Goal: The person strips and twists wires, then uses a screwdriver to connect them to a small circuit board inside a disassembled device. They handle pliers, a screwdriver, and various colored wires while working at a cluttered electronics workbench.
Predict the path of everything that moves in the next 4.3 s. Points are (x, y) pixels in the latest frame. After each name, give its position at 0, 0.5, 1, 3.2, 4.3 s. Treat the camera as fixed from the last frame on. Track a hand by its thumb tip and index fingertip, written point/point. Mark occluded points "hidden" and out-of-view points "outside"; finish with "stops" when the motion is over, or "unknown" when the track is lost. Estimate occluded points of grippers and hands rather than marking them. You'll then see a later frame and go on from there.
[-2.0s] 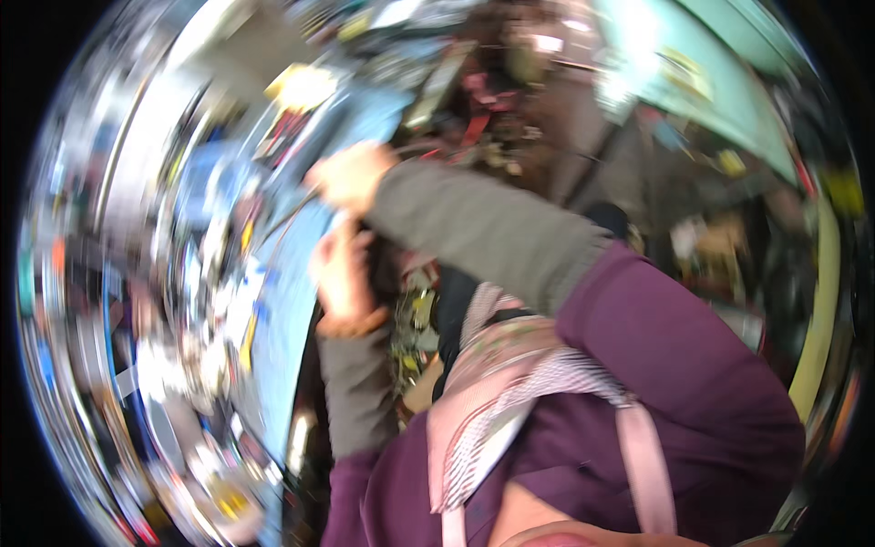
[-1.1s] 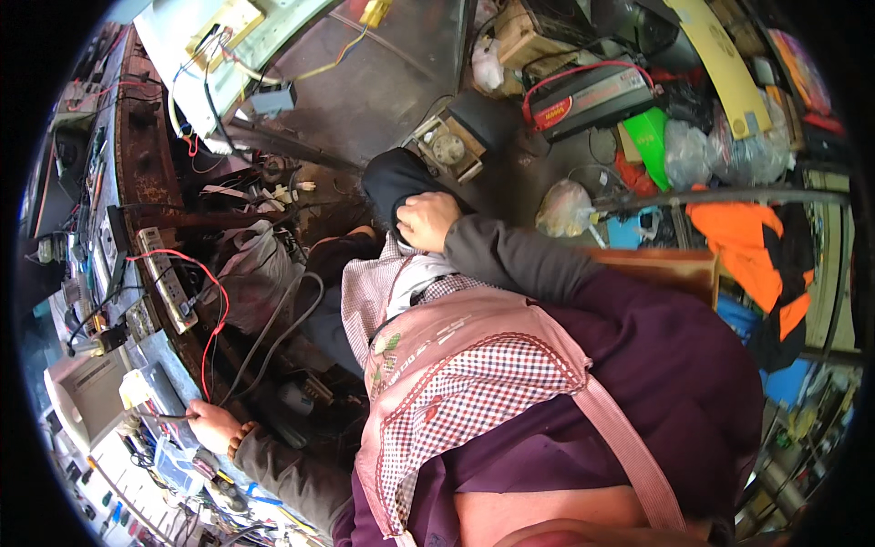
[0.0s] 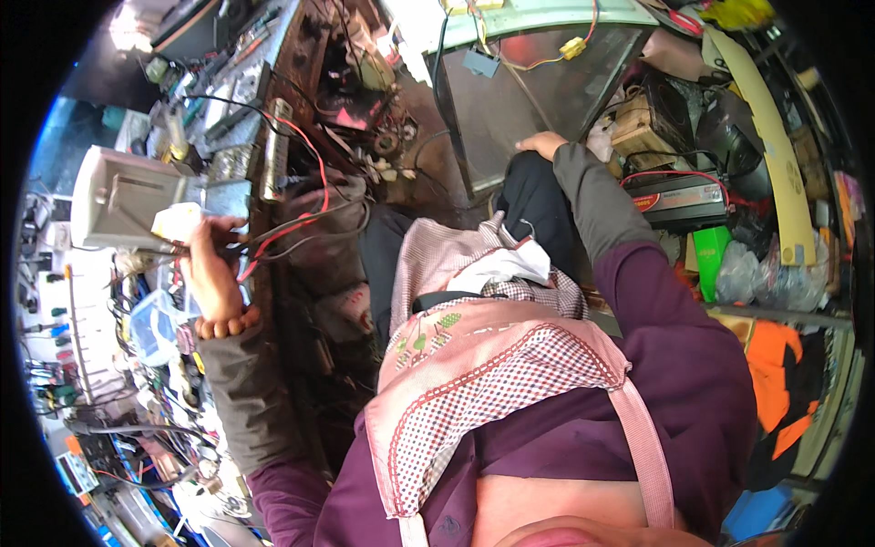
grey power cord with blue and brown wires: (280, 235) (313, 202) (329, 212) (411, 161) (462, 166)
left hand: (197, 220)/(230, 226) (255, 141)/(281, 153) (304, 152)/(323, 174) (414, 152)/(427, 167) (419, 179)/(396, 169)
right hand: (516, 152)/(519, 146) (547, 138)/(548, 138) (552, 150)/(562, 145) (443, 182)/(451, 197) (574, 136)/(569, 161)

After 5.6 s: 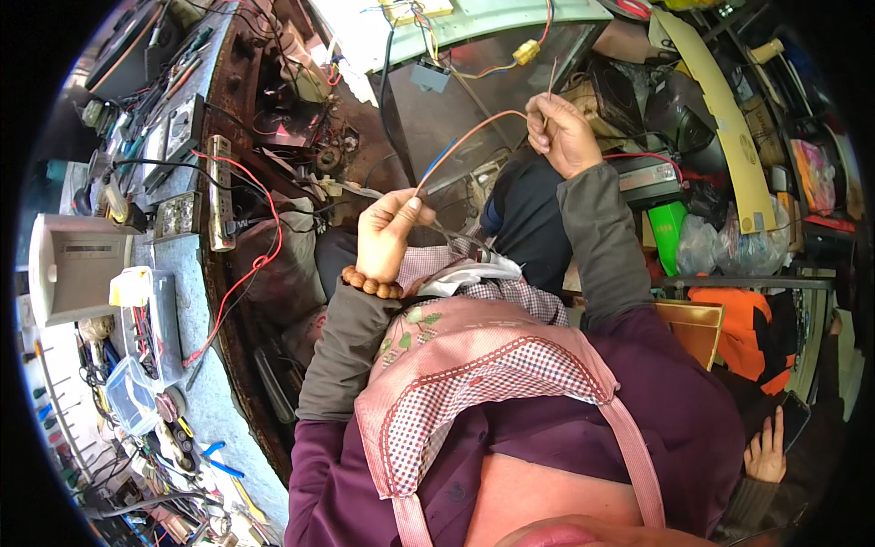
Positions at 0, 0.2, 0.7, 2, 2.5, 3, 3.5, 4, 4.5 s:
grey power cord with blue and brown wires: (435, 223) (438, 228) (438, 218) (457, 206) (402, 215) (351, 250) (274, 232) (269, 185) (274, 230)
left hand: (417, 203)/(426, 196) (417, 203)/(426, 195) (438, 198)/(453, 200) (455, 206)/(453, 200) (405, 215)/(401, 206) (356, 250)/(350, 240) (281, 224)/(293, 203) (264, 183)/(281, 185) (234, 207)/(243, 199)
right hand: (543, 102)/(533, 111) (527, 143)/(500, 117) (469, 150)/(453, 147) (461, 170)/(452, 174) (492, 116)/(482, 115) (332, 184)/(315, 180) (250, 234)/(244, 229) (224, 464)/(211, 451) (235, 446)/(218, 432)

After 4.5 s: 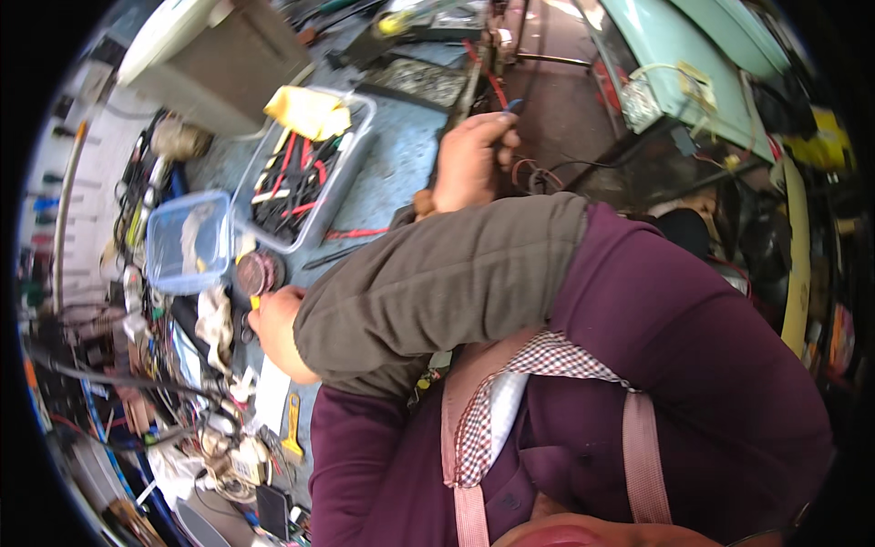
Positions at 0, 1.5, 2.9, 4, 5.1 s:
grey power cord with blue and brown wires: (530, 167) (581, 191) (589, 197) (586, 221) (581, 207)
blue-handled wire cutters: hidden (573, 223) (616, 217) (605, 215) (597, 233)
left hand: (504, 119)/(512, 119) (567, 195)/(572, 190) (577, 227)/(557, 226) (572, 232)/(570, 228) (549, 192)/(551, 200)
right hand: (302, 356)/(283, 331) (576, 248)/(577, 200) (605, 230)/(608, 211) (601, 220)/(610, 208) (589, 230)/(588, 226)

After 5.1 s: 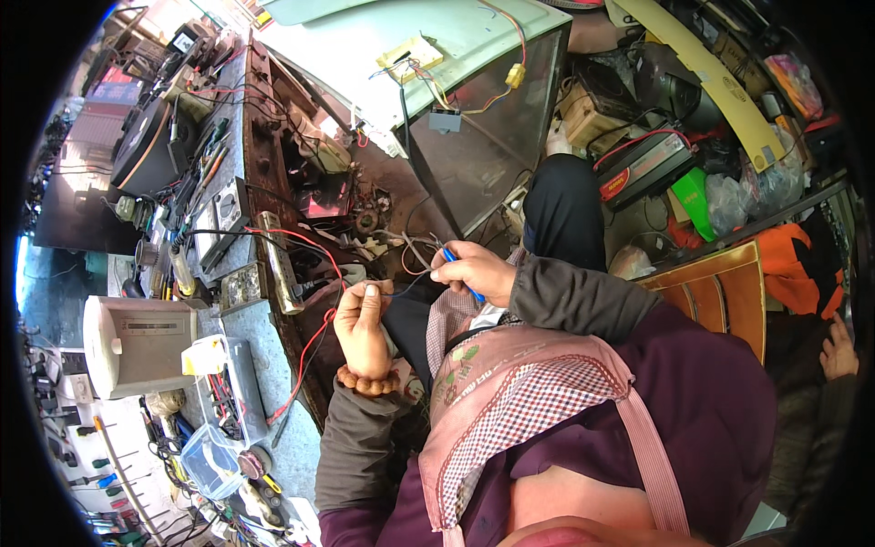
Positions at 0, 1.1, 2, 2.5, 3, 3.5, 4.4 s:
grey power cord with blue and brown wires: (410, 267) (410, 214) (364, 211) (359, 210) (403, 202) (381, 174) (371, 153)
blue-handled wire cutters: (454, 263) (456, 16) (407, 218) (400, 251) (411, 129) (453, 39) (420, 42)
left hand: (369, 286)/(378, 289) (313, 254)/(326, 237) (266, 201)/(283, 180) (272, 206)/(286, 183) (401, 173)/(399, 173) (366, 165)/(371, 165) (347, 154)/(347, 153)
right hand: (435, 274)/(436, 269) (455, 26)/outside (403, 218)/(384, 228) (402, 255)/(389, 264) (397, 158)/(385, 133) (430, 58)/(426, 32) (409, 61)/(396, 44)

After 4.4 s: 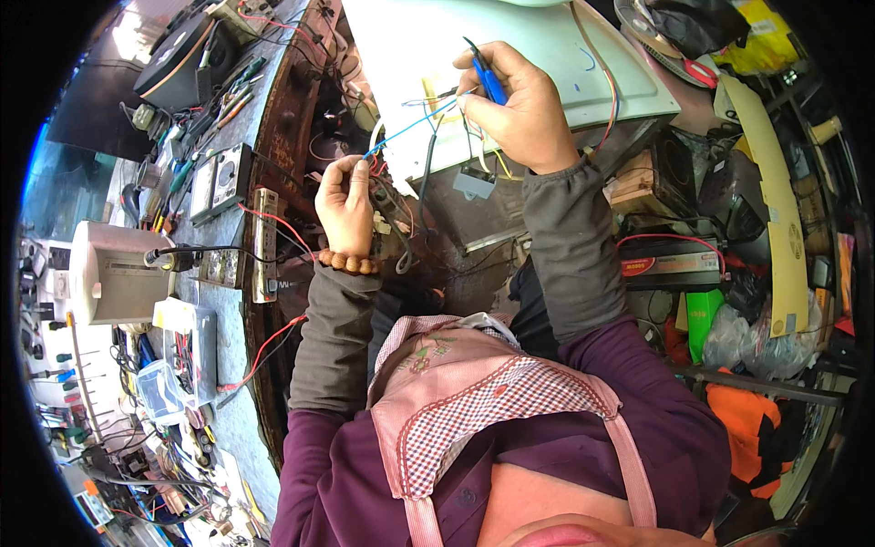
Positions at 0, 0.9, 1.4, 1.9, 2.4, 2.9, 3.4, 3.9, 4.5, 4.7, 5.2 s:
grey power cord with blue and brown wires: (383, 185) (344, 208) (351, 299) (367, 315) stops
blue-handled wire cutters: (487, 77) (539, 59) (612, 134) (623, 249) (628, 242) (628, 243) (629, 242) (628, 241) (629, 242) (629, 242) (623, 238)
left hand: (363, 164)/(364, 162) (297, 228)/(298, 222) (303, 316)/(305, 310) (343, 317)/(352, 315) stops
right hand: (463, 95)/(456, 69) (506, 71)/(508, 46) (604, 113)/(614, 99) (602, 239)/(615, 223) stops

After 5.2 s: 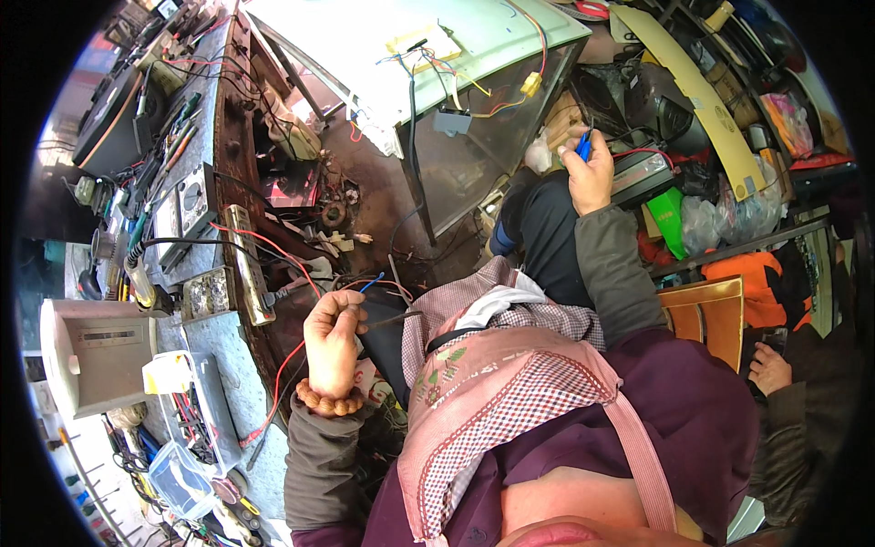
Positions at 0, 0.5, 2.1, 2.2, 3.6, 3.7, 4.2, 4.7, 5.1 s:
left hand: (354, 304)/(360, 298) (352, 306)/(362, 299) (355, 307)/(363, 297) (355, 306)/(363, 296) (339, 299)/(342, 290) stops

